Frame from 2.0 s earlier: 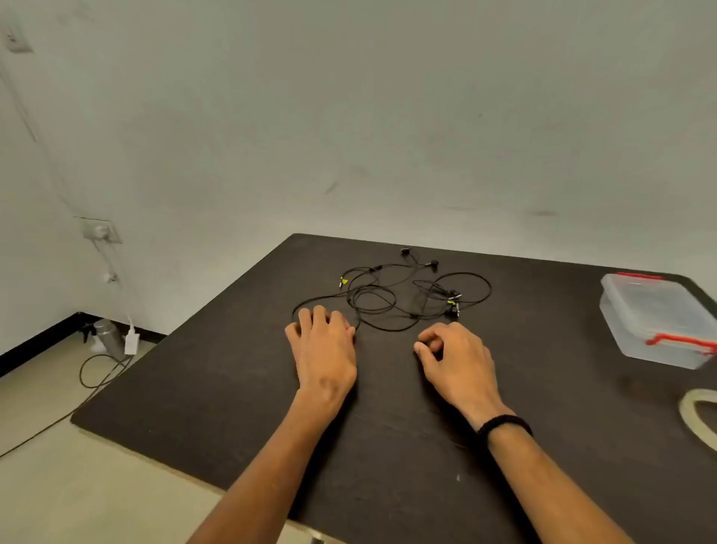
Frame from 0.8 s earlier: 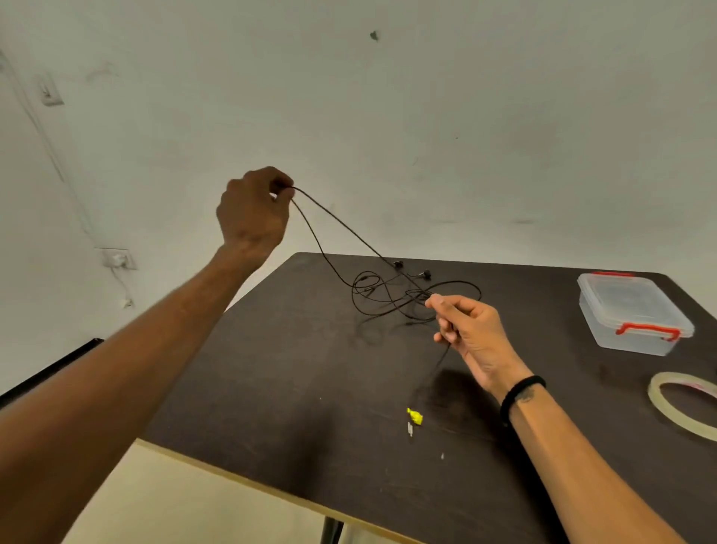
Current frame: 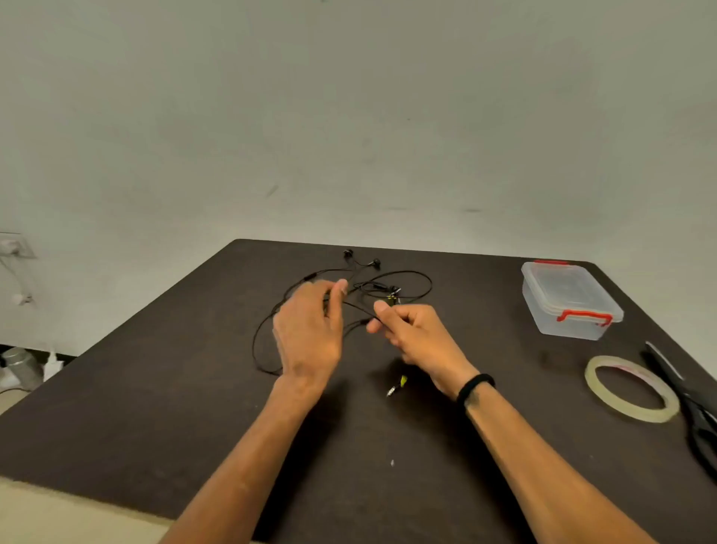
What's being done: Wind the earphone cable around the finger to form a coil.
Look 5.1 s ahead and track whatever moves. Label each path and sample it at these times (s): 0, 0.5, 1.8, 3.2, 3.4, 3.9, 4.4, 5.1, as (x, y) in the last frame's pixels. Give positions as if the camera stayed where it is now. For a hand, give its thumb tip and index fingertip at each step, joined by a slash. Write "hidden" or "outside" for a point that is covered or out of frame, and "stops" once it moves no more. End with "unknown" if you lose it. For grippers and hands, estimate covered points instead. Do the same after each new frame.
black earphones with yellow tag: (350, 305) (331, 296) (334, 322) (332, 358) (395, 384) (399, 324) (398, 186) (354, 260)
left hand: (336, 280)/(335, 298) (406, 294)/(404, 312) (420, 342)/(401, 366) (431, 374)/(405, 405) (381, 389)/(357, 411) (410, 273)/(387, 291) (402, 157)/(384, 193) (337, 209)/(312, 234)
right hand: (380, 299)/(371, 331) (412, 296)/(409, 315) (449, 399)/(472, 345) (476, 381)/(464, 381) (542, 377)/(526, 376) (413, 311)/(461, 236) (411, 181)/(401, 194) (439, 288)/(441, 273)

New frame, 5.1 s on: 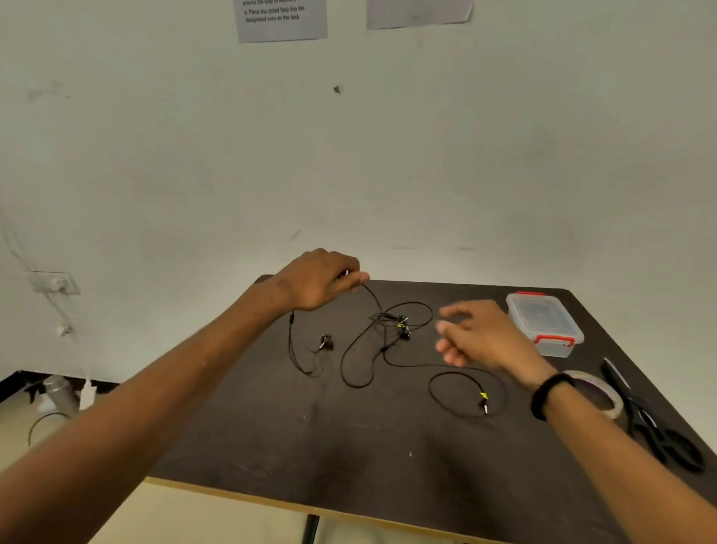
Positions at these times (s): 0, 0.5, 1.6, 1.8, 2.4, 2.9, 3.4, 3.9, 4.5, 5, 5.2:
black earphones with yellow tag: (379, 308) (381, 294) (372, 333) (384, 303) (415, 369) (412, 374) (385, 389) (353, 376) (371, 364) (373, 370) (367, 374)
black earphones with yellow tag: (399, 324) (399, 324) (399, 324) (399, 324) (399, 324) (383, 314) stops
left hand: (365, 273)/(347, 290) (357, 283)/(341, 307) (371, 299)/(362, 324) (348, 305)/(339, 334) (385, 368)/(380, 387) (362, 309)/(353, 329) (320, 359)/(300, 378) (426, 356)/(425, 350) (441, 319)/(443, 310) (446, 321)/(453, 305) (445, 332)/(455, 311)
right hand: (440, 326)/(441, 313) (406, 299)/(403, 306) (379, 309)/(372, 324) (433, 297)/(421, 304) (448, 383)/(444, 395) (379, 384)/(381, 390) (465, 358)/(460, 358) (456, 375)/(458, 376) (471, 323)/(465, 307) (464, 319)/(472, 341) (457, 316)/(471, 337)

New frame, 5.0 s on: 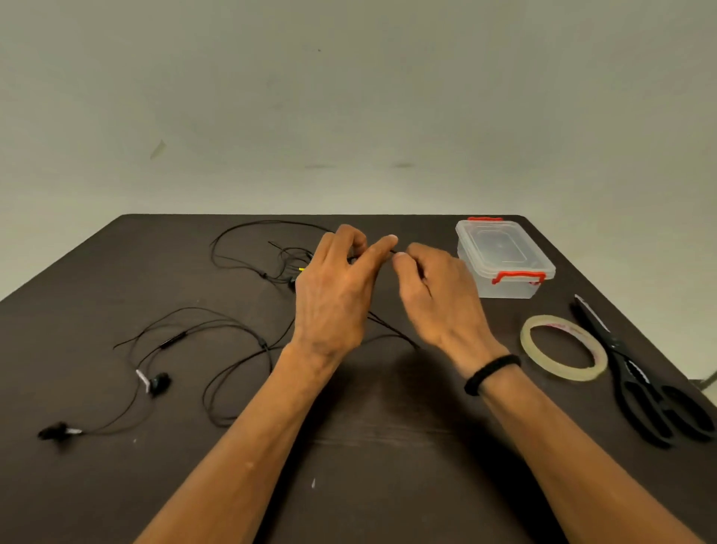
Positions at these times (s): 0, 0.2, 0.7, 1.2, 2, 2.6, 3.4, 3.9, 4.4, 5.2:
black earphones with yellow tag: (258, 348) (245, 355) (250, 350) (245, 349) (241, 354) (409, 262) (374, 307) (376, 338) (412, 268) (395, 291)
left hand: (373, 260)/(383, 235) (373, 277)/(387, 244) (432, 302)/(415, 321) (396, 248)/(361, 291) (356, 218)/(332, 277) (387, 273)/(373, 306) (363, 214)/(330, 273) (373, 221)/(338, 282) (393, 276)/(391, 318) (366, 226)/(343, 282)
right hand: (399, 254)/(411, 288) (388, 250)/(409, 283) (456, 210)/(430, 193) (425, 229)/(396, 242) (378, 250)/(380, 289) (464, 200)/(394, 204) (422, 211)/(322, 277) (435, 212)/(305, 338) (511, 178)/(367, 217) (443, 210)/(348, 260)

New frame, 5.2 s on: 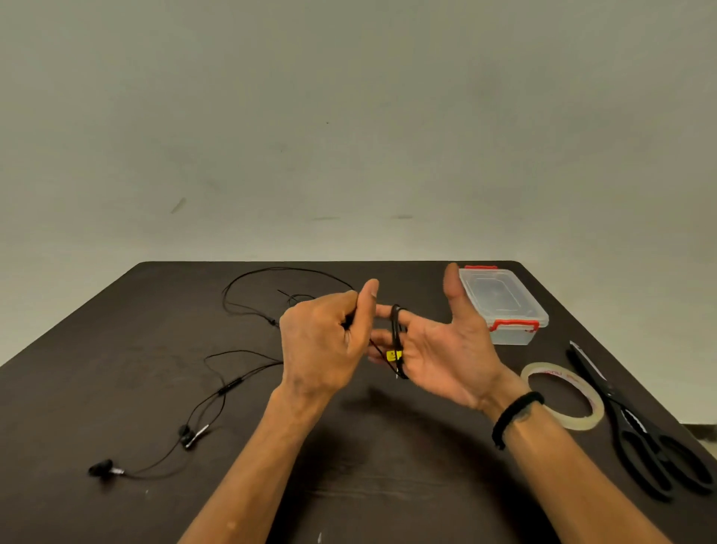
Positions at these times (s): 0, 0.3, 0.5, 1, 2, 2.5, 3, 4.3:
black earphones with yellow tag: (397, 342) (381, 385) (385, 393) (418, 324) (378, 366) (381, 391) (420, 313) (382, 394)
left hand: (369, 283)/(349, 334) (367, 285)/(337, 335) (377, 299)/(338, 343) (397, 352)/(393, 368) (355, 280)/(331, 329) (364, 278)/(342, 334) (392, 335)/(404, 364) (376, 284)/(348, 337)
right hand: (438, 269)/(353, 311) (406, 287)/(321, 375) (412, 289)/(326, 400) (496, 244)/(369, 284) (401, 286)/(324, 344) (424, 273)/(310, 399) (514, 240)/(372, 270) (411, 287)/(327, 388)

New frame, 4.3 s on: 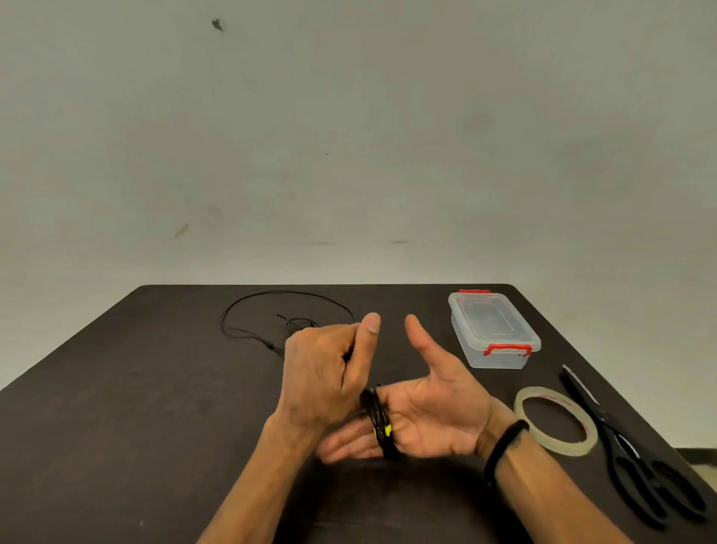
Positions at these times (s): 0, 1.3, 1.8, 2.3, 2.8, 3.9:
black earphones with yellow tag: (379, 421) (396, 378) (396, 376) (369, 370) (369, 363) (374, 425)
left hand: (372, 312)/(345, 363) (394, 366)/(402, 376) (389, 362)/(396, 374) (354, 349)/(359, 369) (353, 344)/(362, 354) (342, 328)/(335, 372)
right hand: (406, 315)/(324, 414) (405, 322)/(434, 372) (422, 318)/(404, 357) (376, 358)/(380, 344) (385, 341)/(392, 343) (379, 393)/(370, 389)

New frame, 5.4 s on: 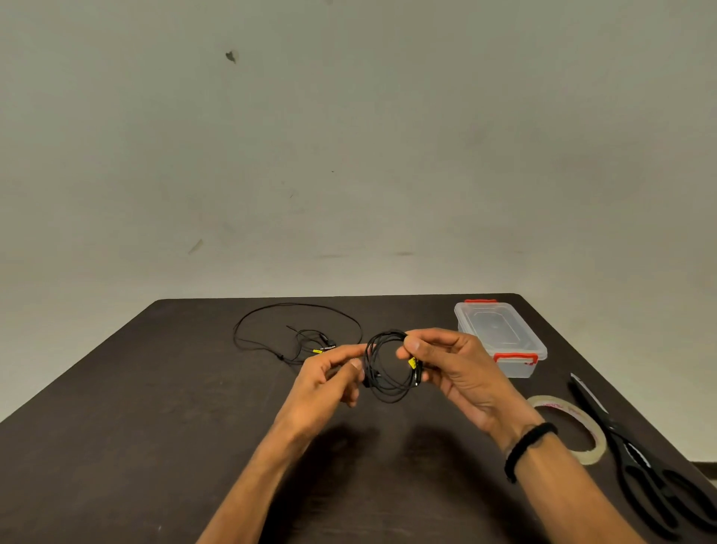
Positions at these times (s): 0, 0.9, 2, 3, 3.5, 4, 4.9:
black earphones with yellow tag: (391, 366) (383, 372) (385, 359) (367, 364) (373, 360) (371, 365) (379, 367)
left hand: (356, 365)/(374, 349) (386, 376)/(390, 371) (377, 359)/(379, 371) (357, 358)/(364, 353) (352, 348)/(365, 351) (359, 352)/(364, 367) (375, 370)/(381, 360)
right hand: (409, 342)/(399, 337) (398, 349)/(395, 344) (401, 342)/(401, 336) (389, 360)/(383, 356) (392, 352)/(393, 349) (393, 351)/(394, 346) (399, 347)/(400, 341)

